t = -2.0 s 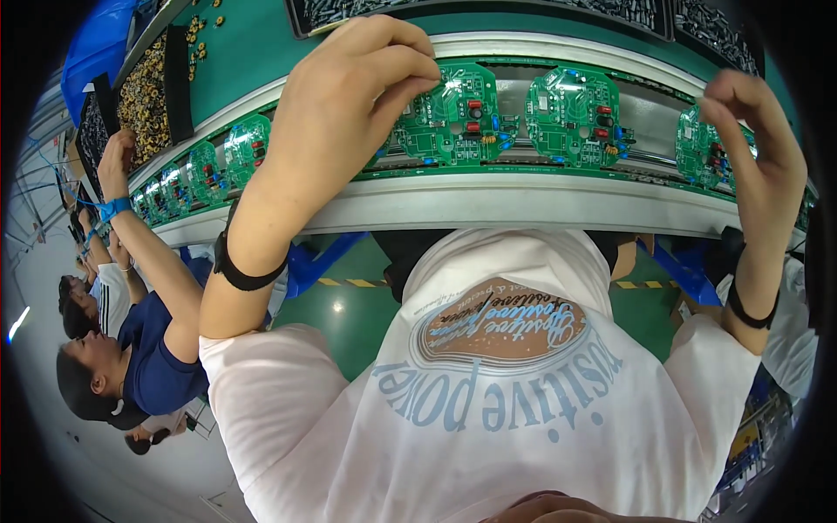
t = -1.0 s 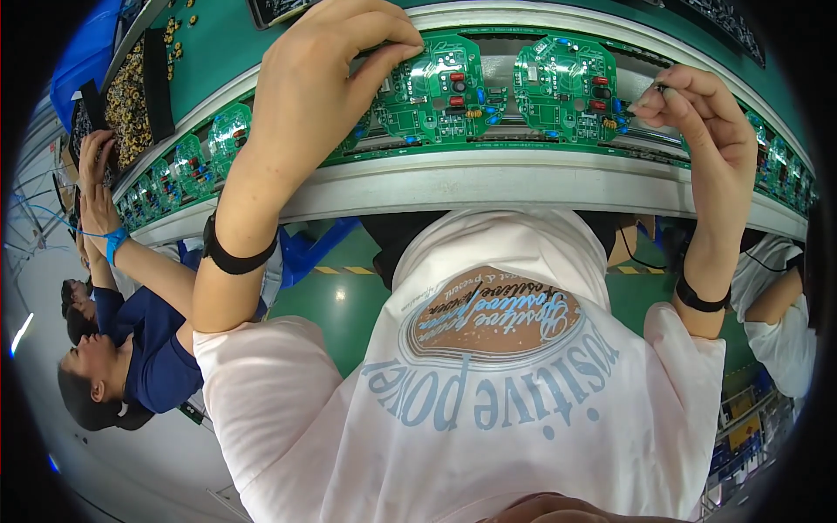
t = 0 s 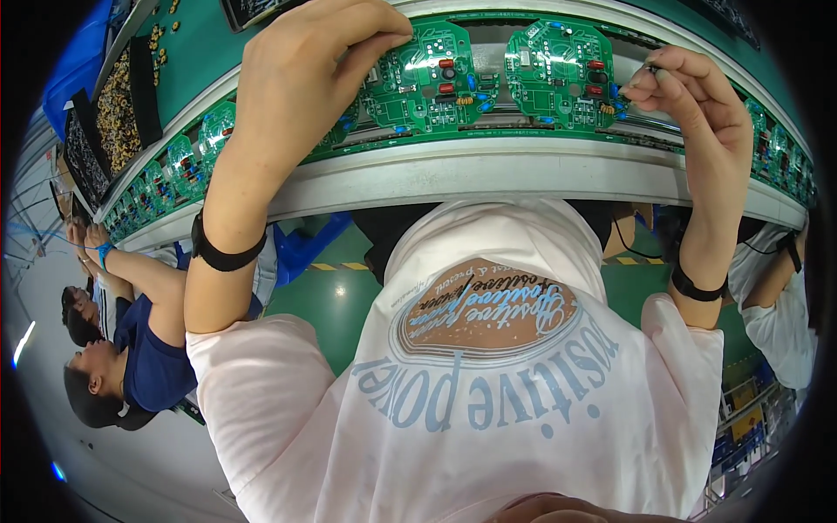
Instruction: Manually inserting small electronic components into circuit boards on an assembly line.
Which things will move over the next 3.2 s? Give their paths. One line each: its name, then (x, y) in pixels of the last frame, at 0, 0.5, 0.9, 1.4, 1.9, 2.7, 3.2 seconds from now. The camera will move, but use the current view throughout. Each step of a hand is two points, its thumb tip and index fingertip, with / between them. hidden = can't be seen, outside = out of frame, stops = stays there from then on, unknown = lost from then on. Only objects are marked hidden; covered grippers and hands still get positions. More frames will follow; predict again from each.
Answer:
small black capacitor: (653, 69) (666, 68) (654, 68) (612, 103) (583, 120) (596, 114) (599, 112)
small gray capacitor: hidden hidden hidden hidden hidden (454, 52) (442, 87)
left hand: (410, 42)/(401, 32) (419, 35)/(416, 19) (380, 36)/(398, 19) unknown
right hand: (669, 84)/(650, 56) (683, 86)/(661, 56) (671, 81)/(651, 50) (632, 111)/(630, 92) (599, 129)/(598, 111) (610, 125)/(613, 109) (619, 121)/(617, 105)

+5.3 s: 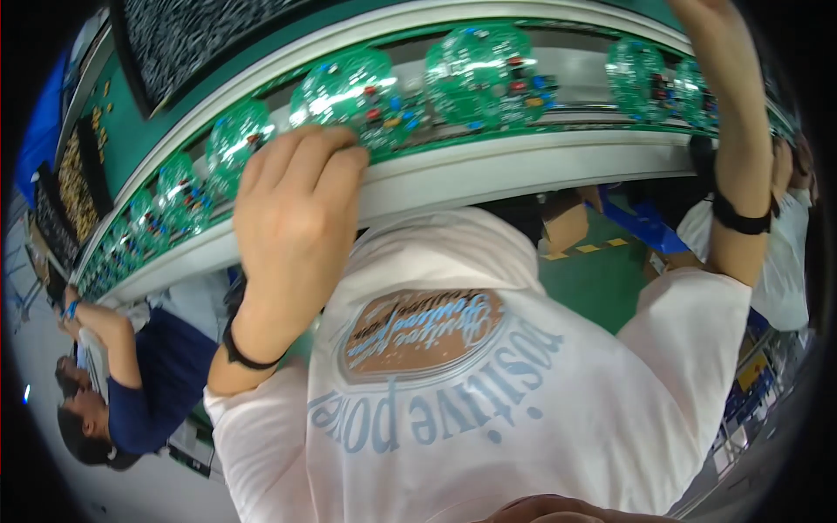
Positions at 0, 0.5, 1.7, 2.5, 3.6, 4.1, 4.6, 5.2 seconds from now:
small dark cylindrical capacitor: hidden (613, 39) (567, 63) (555, 71) hidden hidden hidden hidden
small gray capacitor: hidden hidden hidden (413, 44) (448, 71) hidden hidden hidden
left hand: (357, 165)/(359, 152) outside outside (381, 62)/(393, 41) (426, 75)/(428, 62) (430, 82)/(430, 71) (440, 79)/(439, 72) (429, 72)/(437, 62)
right hand: outside (637, 51)/(617, 33) (578, 74)/(581, 57) (577, 76)/(569, 58) unknown

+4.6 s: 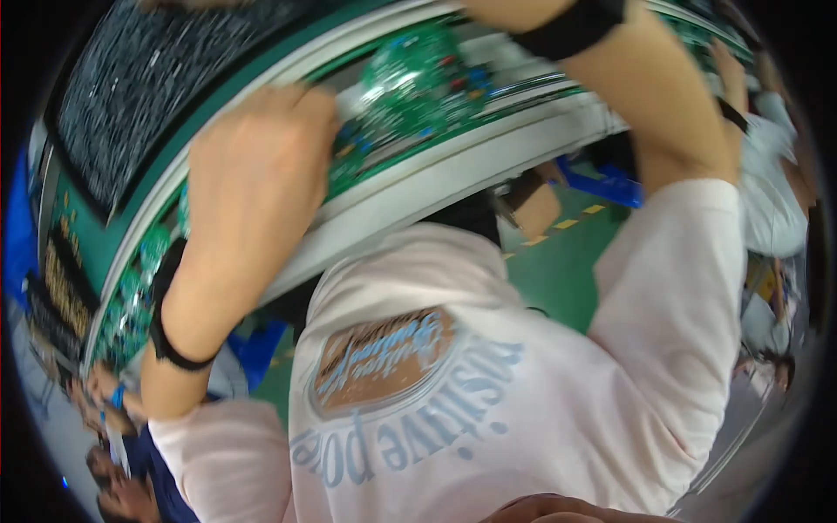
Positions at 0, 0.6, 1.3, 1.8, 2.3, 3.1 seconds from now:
small dark cylindrical capacitor: hidden hidden outside (319, 85) (303, 113) (299, 109)
left hand: (345, 114)/(342, 107) (332, 110)/(338, 97) outside (147, 22)/(149, 5) (160, 134)/(160, 115) (175, 157)/(190, 153)

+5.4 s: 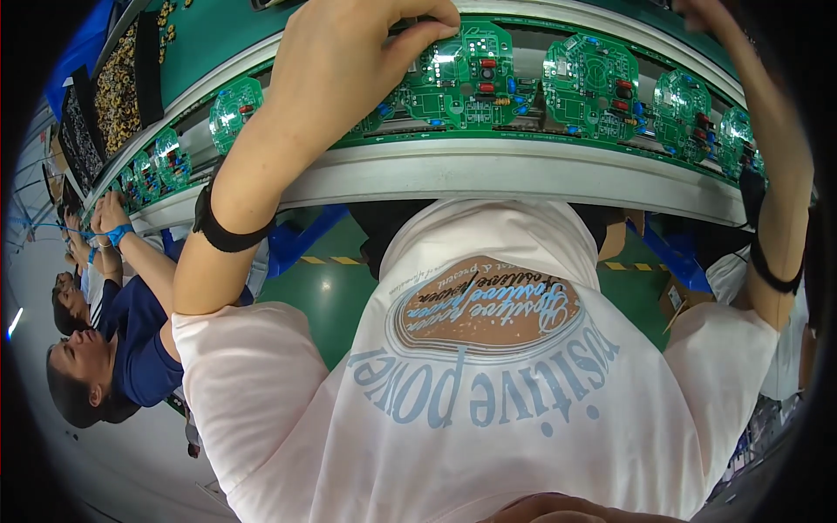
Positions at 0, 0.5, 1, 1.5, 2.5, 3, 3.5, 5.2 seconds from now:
small black capacitor: hidden hidden hidden hidden (652, 67) (646, 99) (600, 117) hidden
left hand: (471, 31)/(470, 17) (429, 30)/(433, 12) (426, 29)/(433, 14) (432, 27)/(442, 15) (451, 17)/(469, 8) outside unknown
right hand: (692, 30)/(682, 7) (617, 99)/(600, 80) (563, 56)/(543, 40) (556, 58)/(538, 41) (656, 72)/(639, 55) (661, 114)/(650, 94) (612, 126)/(615, 112) unknown

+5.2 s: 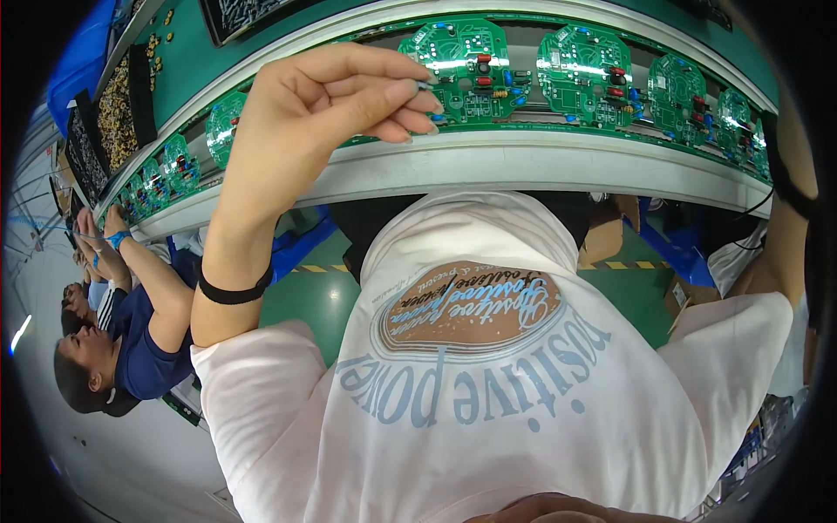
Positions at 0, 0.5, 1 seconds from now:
small gray capacitor: (425, 86) (464, 113) (460, 121)
left hand: (394, 88)/(420, 74) (432, 113)/(449, 99) (441, 123)/(448, 112)

